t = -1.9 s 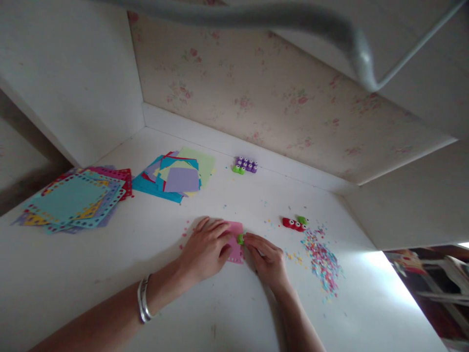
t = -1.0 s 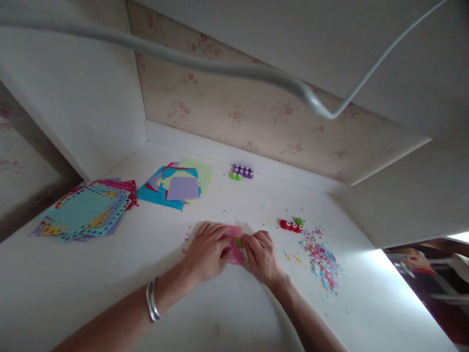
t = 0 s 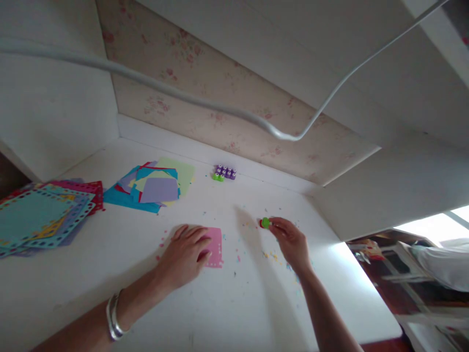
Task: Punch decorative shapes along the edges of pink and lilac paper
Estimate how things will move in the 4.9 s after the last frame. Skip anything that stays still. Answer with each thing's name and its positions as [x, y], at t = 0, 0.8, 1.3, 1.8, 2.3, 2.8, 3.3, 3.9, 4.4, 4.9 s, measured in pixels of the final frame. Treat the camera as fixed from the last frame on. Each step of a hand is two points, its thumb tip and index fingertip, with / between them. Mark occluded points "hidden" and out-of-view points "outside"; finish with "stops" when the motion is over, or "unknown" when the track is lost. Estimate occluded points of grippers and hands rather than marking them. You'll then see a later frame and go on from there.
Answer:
pink paper square: [213, 248] [213, 248] [213, 248] [207, 252] [207, 256] [207, 256] [212, 256] [207, 261] stops
green paper punch: [221, 178] [221, 178] [219, 177] [222, 209] [228, 242] [230, 241] [230, 241] [228, 247] [231, 245] [227, 249]
left hand: [206, 250]/[213, 244] [207, 250]/[213, 243] [207, 245]/[209, 232] [201, 248]/[209, 238] [199, 247]/[214, 234] [218, 252]/[220, 245] [214, 248]/[215, 257] [205, 254]/[213, 239] [208, 248]/[216, 236] [207, 249]/[216, 237]
right hand: [270, 226]/[268, 221] [265, 205]/[261, 203] [222, 179]/[220, 174] [227, 212]/[224, 208] [237, 254]/[229, 243] [223, 265]/[215, 261] [223, 271]/[214, 268] [233, 253]/[227, 243] [231, 252]/[231, 245] [229, 255]/[227, 249]

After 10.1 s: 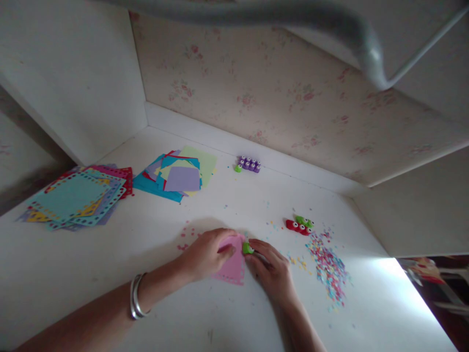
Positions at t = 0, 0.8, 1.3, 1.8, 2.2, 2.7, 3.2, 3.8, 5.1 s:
green paper punch: [248, 248] [244, 252] [244, 251] [244, 251] [241, 252] [240, 251] [240, 253] [240, 253] [296, 217]
left hand: [232, 248]/[243, 237] [235, 256]/[238, 242] [234, 256]/[238, 242] [233, 260]/[240, 243] [233, 260]/[236, 246] [232, 260]/[235, 249] [233, 260]/[233, 249] [233, 263]/[239, 244] [228, 259]/[239, 240]
right hand: [250, 256]/[247, 247] [252, 256]/[244, 250] [254, 254]/[248, 248] [267, 237]/[276, 267] [250, 228]/[266, 252] [246, 234]/[262, 255] [245, 243]/[254, 264] [246, 254]/[245, 251] [301, 217]/[294, 216]

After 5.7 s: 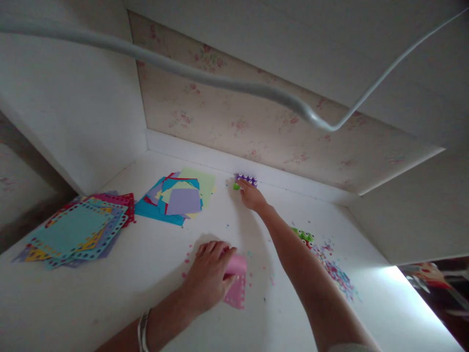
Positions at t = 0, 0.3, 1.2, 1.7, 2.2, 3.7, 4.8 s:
pink paper square: [234, 280] [229, 268] [234, 270] [232, 273] stops
green paper punch: [237, 186] [238, 194] [253, 255] [251, 258] [246, 263] [246, 263] [242, 261]
left hand: [231, 275]/[237, 252] [224, 261]/[229, 231] [233, 257]/[233, 241] [233, 259]/[234, 242] [231, 267]/[238, 243] [236, 282]/[241, 267] [235, 281]/[238, 268]
right hand: [243, 191]/[236, 183] [240, 196]/[237, 194] [255, 263]/[254, 252] [252, 265]/[251, 255] [254, 266]/[248, 254] [267, 238]/[277, 263] [244, 242]/[259, 264]

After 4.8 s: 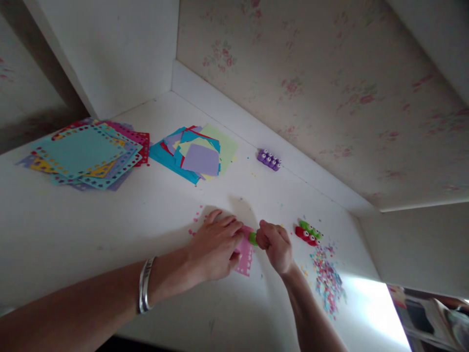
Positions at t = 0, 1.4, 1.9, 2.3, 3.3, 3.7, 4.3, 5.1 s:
green paper punch: [254, 238] [282, 242] [306, 221] [302, 221] stops
purple paper punch: [276, 167] [276, 167] [276, 167] [276, 167] [268, 193] [262, 234] [260, 234] [253, 237]
left hand: [241, 252]/[246, 241] [237, 250]/[247, 241] [238, 241]/[243, 228] [237, 240]/[242, 227] [234, 229]/[244, 227] [246, 232]/[249, 229] [243, 234]/[250, 230] [245, 251]/[248, 234]
right hand: [261, 220]/[271, 245] [290, 250]/[284, 239] [315, 223]/[307, 221] [312, 220]/[299, 216] [270, 195]/[267, 189] [265, 241]/[263, 230] [264, 240]/[263, 229] [261, 247]/[255, 238]

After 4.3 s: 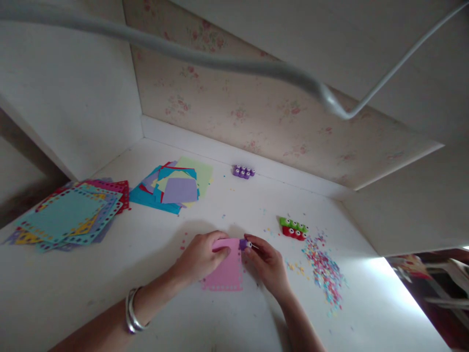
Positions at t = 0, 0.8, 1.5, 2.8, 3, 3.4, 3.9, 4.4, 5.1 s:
purple paper punch: [244, 244] [237, 249] [235, 249] [234, 249] [238, 248] [242, 246] [242, 249] [241, 251] [264, 244]
left hand: [226, 248]/[233, 243] [232, 265]/[232, 247] [234, 273]/[234, 254] [236, 265]/[238, 251] [237, 260]/[242, 251] [239, 254]/[247, 249] [235, 248]/[248, 252] [230, 268]/[236, 252] [230, 264]/[230, 252]
right hand: [247, 249]/[246, 239] [246, 256]/[239, 250] [245, 254]/[239, 250] [252, 255]/[244, 248] [251, 257]/[241, 248] [252, 254]/[239, 246] [246, 254]/[237, 258] [248, 252]/[243, 240] [271, 245]/[265, 240]

